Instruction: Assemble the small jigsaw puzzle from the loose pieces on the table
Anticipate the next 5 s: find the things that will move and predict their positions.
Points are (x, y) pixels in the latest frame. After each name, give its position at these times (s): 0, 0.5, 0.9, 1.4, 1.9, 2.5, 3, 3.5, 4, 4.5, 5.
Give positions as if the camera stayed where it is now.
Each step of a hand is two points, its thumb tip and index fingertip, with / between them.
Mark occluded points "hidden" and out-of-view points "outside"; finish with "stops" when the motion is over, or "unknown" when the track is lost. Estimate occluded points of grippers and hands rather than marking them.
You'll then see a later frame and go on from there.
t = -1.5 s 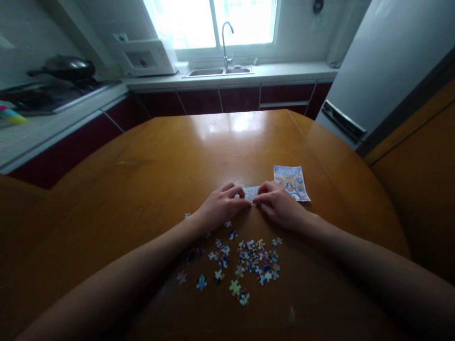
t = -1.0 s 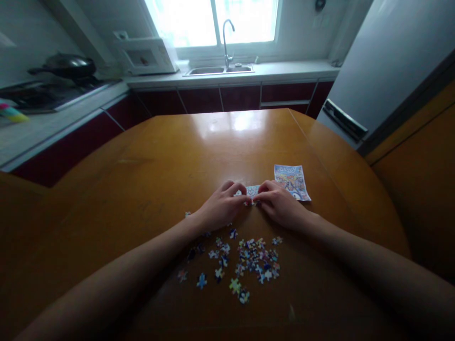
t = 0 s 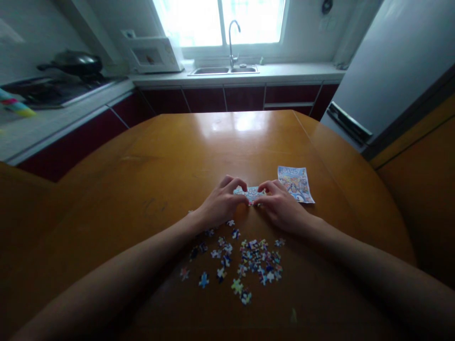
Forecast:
left hand: (237, 200)/(249, 205) (227, 185)/(240, 186) (217, 169)/(221, 171) (221, 179)/(225, 179) stops
right hand: (263, 204)/(253, 206) (276, 191)/(266, 195) (276, 192)/(269, 195) (270, 219)/(269, 227) stops

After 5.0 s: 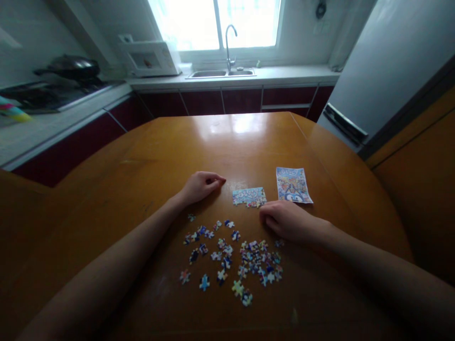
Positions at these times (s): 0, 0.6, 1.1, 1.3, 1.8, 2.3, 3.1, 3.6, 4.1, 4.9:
light green puzzle piece: (238, 288) (238, 288) (238, 288) (238, 288) (238, 288) (238, 288) (237, 289) (245, 223) (253, 207) (246, 206)
left hand: (221, 182)/(224, 182) (221, 183)/(225, 181) (220, 183)/(224, 181) (220, 183)/(225, 182) (220, 183)/(225, 182) (222, 183)/(226, 182) (221, 182)/(225, 181) (223, 182)/(227, 181) (250, 210)/(254, 208) (242, 209)/(245, 210)
right hand: (269, 220)/(266, 227) (269, 220)/(266, 227) (268, 219)/(266, 227) (269, 220)/(266, 227) (269, 220)/(268, 228) (245, 266)/(244, 268) (240, 287)/(248, 286) (249, 227)/(250, 228) (254, 208)/(253, 207) (263, 197)/(259, 199)

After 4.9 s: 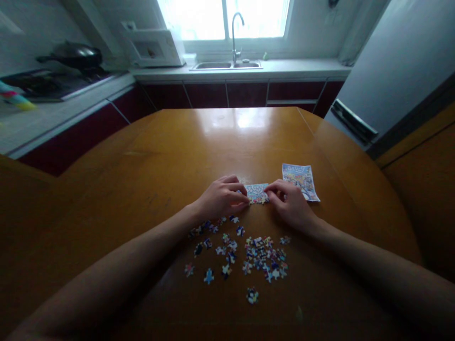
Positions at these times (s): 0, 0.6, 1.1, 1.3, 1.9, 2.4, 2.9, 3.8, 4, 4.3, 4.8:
left hand: (247, 204)/(250, 206) (245, 203)/(251, 204) (236, 194)/(248, 201) (237, 196)/(249, 203) (237, 190)/(251, 195) (224, 177)/(235, 177) (230, 178)/(236, 181) stops
right hand: (269, 193)/(265, 195) (263, 204)/(254, 204) (261, 205)/(253, 207) (259, 206)/(250, 207) (265, 203)/(251, 197) (266, 211)/(261, 216) stops

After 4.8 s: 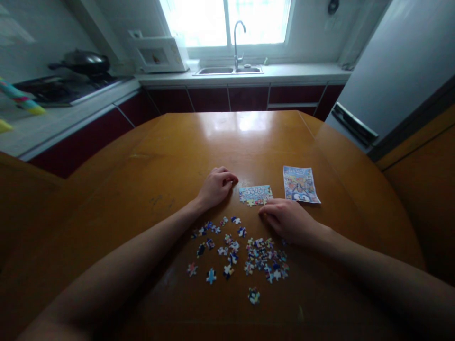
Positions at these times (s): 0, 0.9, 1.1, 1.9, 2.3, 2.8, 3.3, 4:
pale blue-green puzzle piece: hidden hidden hidden (198, 213) (198, 213) (219, 191) (246, 187) (258, 200)
left hand: (232, 180)/(237, 183) (231, 181)/(238, 182) (231, 181)/(238, 183) (205, 202)/(209, 200) (196, 214)/(201, 214) (221, 197)/(232, 195) (246, 192)/(248, 185) (256, 208)/(258, 199)
right hand: (267, 215)/(262, 221) (277, 205)/(266, 208) (281, 200)/(270, 203) (280, 203)/(270, 205) (279, 202)/(270, 205) (279, 201)/(270, 205) (275, 200)/(266, 197) (264, 208)/(260, 203)

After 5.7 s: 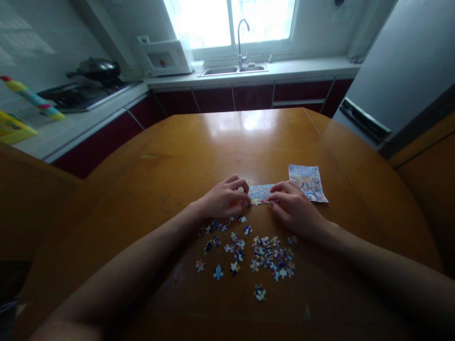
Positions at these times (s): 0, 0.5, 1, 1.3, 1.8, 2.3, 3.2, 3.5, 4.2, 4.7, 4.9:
left hand: (244, 206)/(251, 206) (244, 199)/(249, 199) (244, 199)/(249, 200) (243, 194)/(246, 195) (249, 202)/(251, 189) (249, 198)/(251, 189) (234, 176)/(237, 176) stops
right hand: (273, 203)/(267, 204) (273, 204)/(267, 205) (276, 202)/(267, 202) (283, 191)/(275, 192) (265, 222)/(263, 202) (263, 222)/(262, 200) (273, 220)/(268, 225) stops

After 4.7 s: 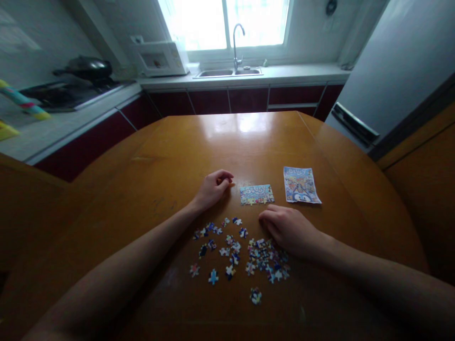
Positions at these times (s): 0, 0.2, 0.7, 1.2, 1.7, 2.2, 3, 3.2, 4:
navy and white puzzle piece: (237, 221) (237, 221) (237, 221) (237, 221) (237, 221) (237, 221) (240, 232) stops
navy and white puzzle piece: (243, 232) (243, 232) (243, 232) (243, 232) (243, 232) (243, 232) (246, 240) stops
left hand: (229, 180)/(233, 179) (229, 180)/(233, 180) (229, 181)/(234, 180) (230, 183)/(234, 182) (220, 204)/(222, 202) (223, 216)/(219, 215) (239, 233)/(242, 236) (238, 231)/(243, 230) (232, 186)/(232, 191)
right hand: (268, 222)/(263, 229) (269, 222)/(262, 227) (269, 222)/(261, 227) (269, 222)/(261, 226) (270, 223)/(262, 227) (277, 208)/(268, 209) (274, 210)/(265, 214) (274, 211)/(266, 215) (256, 309)/(263, 303)

